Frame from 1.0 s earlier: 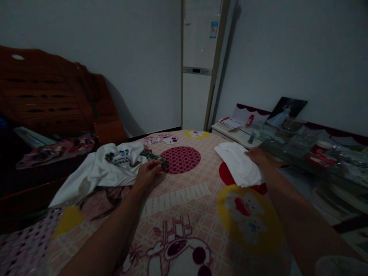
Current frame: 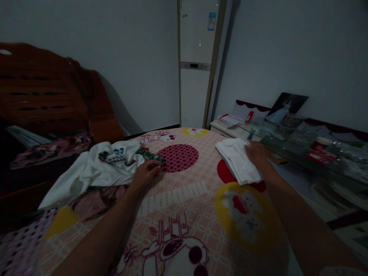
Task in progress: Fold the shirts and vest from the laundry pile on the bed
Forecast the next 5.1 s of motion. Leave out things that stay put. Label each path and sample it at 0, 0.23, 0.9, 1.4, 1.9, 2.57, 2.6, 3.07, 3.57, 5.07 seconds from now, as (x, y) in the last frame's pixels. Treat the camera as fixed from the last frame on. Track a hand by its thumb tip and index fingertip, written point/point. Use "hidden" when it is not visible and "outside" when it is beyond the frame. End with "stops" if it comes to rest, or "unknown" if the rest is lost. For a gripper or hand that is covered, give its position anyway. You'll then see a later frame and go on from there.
white T-shirt with logo: (98, 168) (98, 168) (98, 168) (98, 168) (99, 169) (126, 179) (126, 179) (178, 169) (176, 169) (175, 165)
left hand: (162, 166)/(162, 165) (162, 168)/(162, 166) (162, 170)/(164, 169) (153, 169)/(158, 165) (129, 179)/(132, 177) (181, 174)/(184, 173) (182, 175)/(185, 173) (163, 174)/(165, 166) (158, 168)/(159, 168) (177, 181)/(177, 175)
right hand: (245, 146)/(247, 143) (231, 155)/(233, 148) (216, 155)/(216, 147) (197, 168)/(195, 162) (198, 167)/(196, 162) (183, 171)/(177, 167) (184, 170)/(179, 167) (219, 153)/(220, 154) (218, 151)/(219, 154) (208, 155)/(207, 158)

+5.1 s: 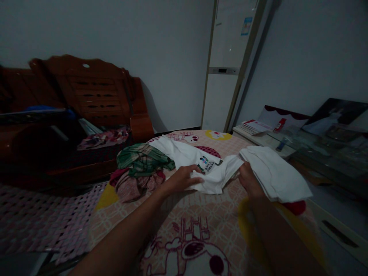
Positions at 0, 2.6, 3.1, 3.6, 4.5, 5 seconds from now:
white T-shirt with logo: (201, 165) (215, 166) (220, 179) (210, 202) (199, 170) (200, 170)
green plaid garment: (143, 159) (143, 159) (143, 159) (143, 159) (143, 159) (148, 146)
left hand: (200, 181)/(200, 175) (182, 184)/(184, 165) (178, 178)/(183, 172) (180, 187)/(182, 185) (179, 162)/(184, 153) (155, 130)/(148, 126)

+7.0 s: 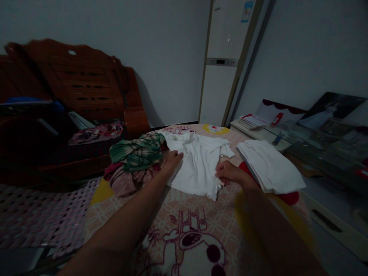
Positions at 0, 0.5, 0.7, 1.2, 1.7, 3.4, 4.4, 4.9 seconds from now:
white T-shirt with logo: (197, 162) (198, 158) (200, 159) (199, 165) (197, 174) stops
left hand: (182, 154)/(179, 158) (182, 159)/(177, 151) (176, 161)/(176, 153) (160, 174)/(166, 162) (149, 175)/(157, 168) (221, 193)/(225, 178) stops
right hand: (216, 175)/(221, 175) (224, 162)/(225, 158) (232, 163)/(228, 155) (246, 176)/(239, 174) (250, 175)/(250, 176) (246, 171)/(245, 170) (226, 134)/(224, 132) (230, 151)/(230, 152)

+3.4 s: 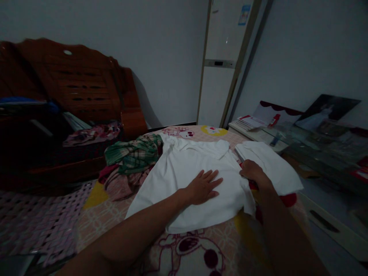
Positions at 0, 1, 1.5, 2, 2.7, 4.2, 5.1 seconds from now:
white T-shirt with logo: (194, 179) (197, 179) (197, 178) (198, 179) (194, 177) (200, 178) (201, 182)
left hand: (219, 195)/(223, 180) (220, 196)/(224, 183) (220, 196)/(225, 182) (220, 196)/(225, 183) (220, 194)/(225, 182) (225, 217)/(236, 201) (162, 161)/(161, 158)
right hand: (244, 173)/(243, 172) (224, 136)/(222, 133) (228, 152)/(228, 153) (235, 152)/(235, 149) (242, 188)/(253, 194) (274, 193)/(273, 195) (199, 178)/(198, 167)

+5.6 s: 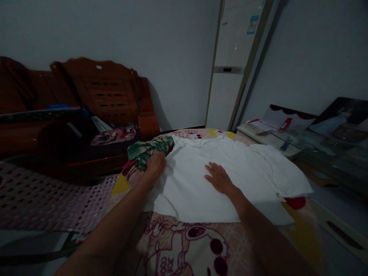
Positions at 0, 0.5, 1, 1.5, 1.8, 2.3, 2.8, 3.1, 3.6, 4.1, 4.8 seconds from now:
white T-shirt with logo: (209, 180) (211, 180) (222, 180) (222, 182) (221, 183) (222, 183) (222, 181) (222, 180) (223, 180) stops
left hand: (164, 160)/(163, 159) (164, 187)/(155, 187) (205, 188)/(198, 192) (195, 145)/(197, 142) (188, 146)/(184, 137) (180, 146)/(178, 145) (175, 138)/(175, 142) (177, 136)/(176, 138) (198, 143)/(195, 145) (198, 146)/(201, 142) (186, 142)/(183, 135)
right hand: (206, 176)/(206, 167) (206, 176)/(205, 167) (206, 177)/(205, 168) (206, 177)/(205, 168) (203, 175)/(204, 177) (195, 190)/(200, 189) (196, 187)/(197, 186) (194, 188)/(192, 184) (205, 201)/(197, 194) (208, 202)/(201, 195) (200, 188)/(197, 188)

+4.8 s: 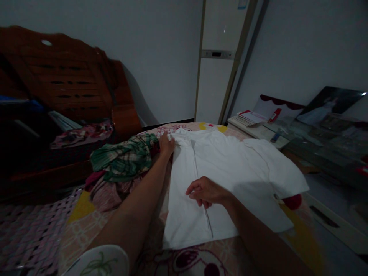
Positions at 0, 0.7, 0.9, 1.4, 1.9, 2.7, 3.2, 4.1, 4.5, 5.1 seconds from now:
left hand: (173, 140)/(169, 131) (186, 132)/(190, 123) (176, 137)/(175, 132) (174, 141)/(173, 141) (190, 162)/(192, 153) (191, 165)/(192, 156) (191, 164)/(192, 156) (192, 167)/(195, 158) stops
right hand: (190, 198)/(187, 196) (191, 196)/(187, 197) (191, 196)/(187, 197) (191, 199)/(187, 196) (192, 198)/(188, 196) (170, 242)/(165, 244) (166, 254)/(164, 258) (210, 177)/(210, 179) (256, 169)/(256, 167) (255, 168)/(253, 167)

